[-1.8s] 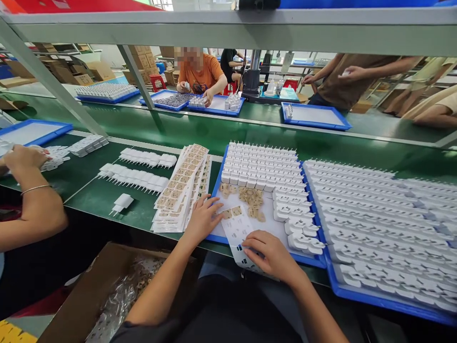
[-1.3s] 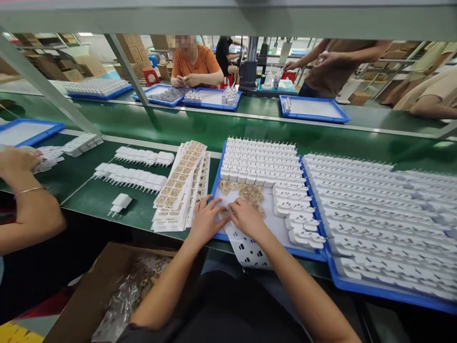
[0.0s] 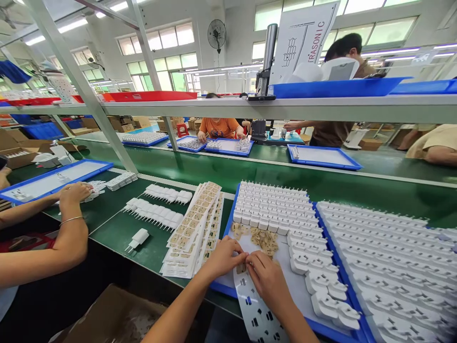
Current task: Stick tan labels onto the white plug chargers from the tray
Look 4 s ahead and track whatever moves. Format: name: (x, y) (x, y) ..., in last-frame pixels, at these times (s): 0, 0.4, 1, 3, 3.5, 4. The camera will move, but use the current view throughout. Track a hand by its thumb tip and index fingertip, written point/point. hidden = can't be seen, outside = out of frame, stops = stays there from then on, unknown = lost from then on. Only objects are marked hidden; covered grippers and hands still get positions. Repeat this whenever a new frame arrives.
white label backing sheet: (253, 307) (253, 304) (247, 279) outside outside outside
left hand: (247, 253)/(246, 260) (245, 253)/(243, 256) (248, 234)/(246, 237) outside outside outside
right hand: (251, 262)/(247, 266) (250, 269)/(245, 273) (250, 284)/(250, 288) outside unknown

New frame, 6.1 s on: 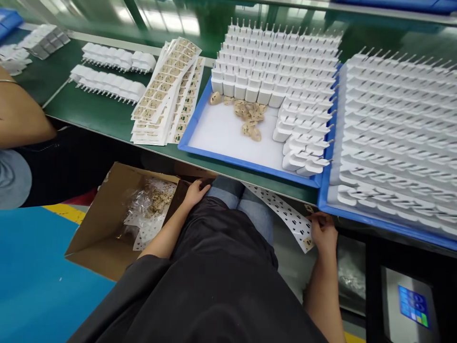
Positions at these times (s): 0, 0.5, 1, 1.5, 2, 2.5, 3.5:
white label backing sheet: (284, 212) (291, 225) (281, 215) (267, 198) (229, 198) (203, 137) (194, 110)
tan label: (309, 209) (317, 222) (299, 210) (268, 190) (201, 147) (251, 130) (257, 162)
tan label: (308, 243) (312, 254) (303, 246) (288, 232) (258, 204) (248, 116) hidden
left hand: (213, 185)/(213, 180) (248, 201)/(250, 202) (128, 174)/(136, 169) (174, 190)/(175, 191) (213, 175)/(213, 181) (220, 105)/(218, 114) (281, 135)/(291, 121)
right hand: (311, 215)/(314, 215) (322, 231)/(323, 231) unknown

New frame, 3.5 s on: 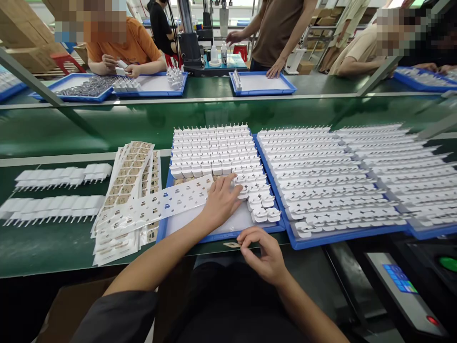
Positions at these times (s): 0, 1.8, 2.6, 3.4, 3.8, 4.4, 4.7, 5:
tan label: (231, 245) hidden (210, 213) (209, 215) (209, 216) stops
white plug charger: (236, 187) (193, 208) (204, 214) stops
left hand: (240, 200)/(242, 188) (199, 203)/(206, 191) (207, 225)/(206, 205) (207, 227)/(209, 206) (208, 227)/(209, 208) (208, 228)/(206, 210) stops

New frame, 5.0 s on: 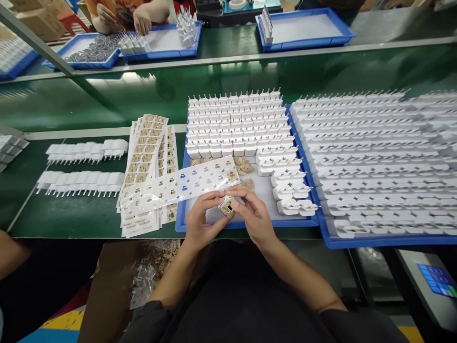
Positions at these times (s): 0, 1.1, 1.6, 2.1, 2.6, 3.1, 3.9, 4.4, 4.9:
white label backing sheet: (181, 184) (181, 184) (181, 184) (181, 184) (175, 186) (207, 234) (233, 236) (229, 234) (153, 268)
tan label: (228, 208) (233, 218) hidden hidden hidden hidden hidden hidden hidden
white plug charger: (226, 206) (222, 199) (125, 199) (83, 212) (86, 216) stops
tan label: (232, 176) (232, 176) (232, 176) (232, 176) (231, 178) (235, 189) (222, 208) (214, 219) (235, 214)
left hand: (229, 214)/(225, 200) (223, 210)/(218, 193) (117, 207)/(110, 195) (112, 198)/(103, 187) (223, 177)/(218, 164) (227, 198)/(225, 185) (228, 202)/(230, 201) (223, 198)/(219, 209) (87, 258)/(94, 260)
right hand: (232, 202)/(228, 196) (241, 205)/(236, 204) (231, 191)/(226, 186) (220, 196)/(214, 189) (235, 202)/(228, 197) (244, 191)/(243, 187) (233, 199)/(227, 197) (228, 215)/(218, 220) (242, 213)/(241, 214)

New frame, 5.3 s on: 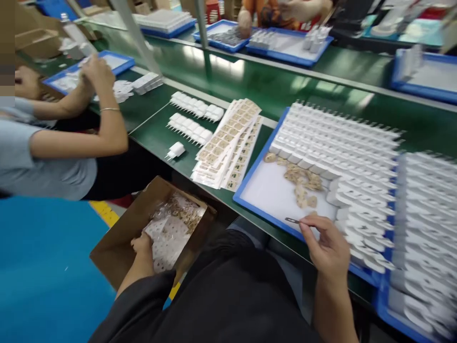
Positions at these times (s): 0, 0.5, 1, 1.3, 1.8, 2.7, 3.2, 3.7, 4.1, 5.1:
tan label: (293, 220) (298, 255) hidden hidden hidden (317, 285) (320, 271) (323, 257) (325, 246) (325, 233)
white plug charger: hidden hidden hidden hidden hidden (346, 241) (293, 222) (310, 230) (302, 217) (305, 223)
stack of tan label sheets: (228, 144) (228, 144) (232, 151) (231, 150) (238, 154) (243, 153) stops
left hand: (156, 227)/(149, 226) (292, 230)/(290, 230) (237, 132)/(226, 122) (238, 135)/(224, 126) (257, 144)/(243, 129) (343, 268)/(354, 248) (302, 220)/(295, 212) (312, 244)/(314, 228) (304, 230)/(307, 212) (302, 234)/(313, 216)
right hand: (299, 226)/(300, 224) (306, 261)/(305, 263) (317, 256)/(313, 254) (311, 239)/(306, 234) (301, 240)/(297, 236) (325, 293)/(324, 295) (310, 270)/(307, 266) (322, 269)/(312, 255) (336, 248)/(331, 246) (330, 233)/(332, 233)

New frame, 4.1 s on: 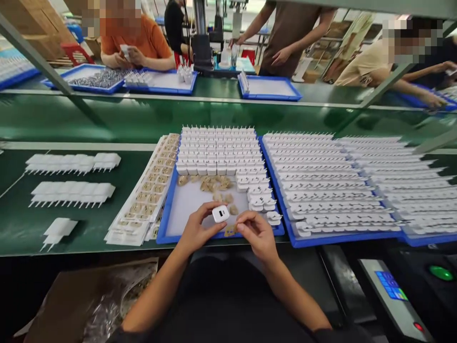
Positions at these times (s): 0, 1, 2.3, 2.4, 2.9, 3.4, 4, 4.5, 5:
tan label: (230, 230) (229, 221) (221, 217) (222, 218) (220, 223) (220, 220) (224, 227) (218, 200) (234, 209)
white plug charger: (221, 213) (222, 216) (217, 214) (218, 214) (216, 213) (216, 215) (207, 208) (76, 229) (76, 228)
left hand: (225, 223)/(223, 206) (225, 228)/(225, 208) (222, 226)/(220, 208) (221, 226)/(218, 209) (222, 224)/(218, 215) (222, 226)/(216, 211) (215, 218)/(210, 203) (93, 221)/(83, 218) (168, 197)/(167, 190)
right hand: (239, 225)/(239, 225) (235, 215)/(235, 215) (229, 213)/(231, 205) (224, 219)/(226, 207) (222, 214)/(224, 212) (223, 214)/(221, 213) (230, 216)/(227, 214) (219, 208)/(215, 203) (226, 221)/(218, 220)

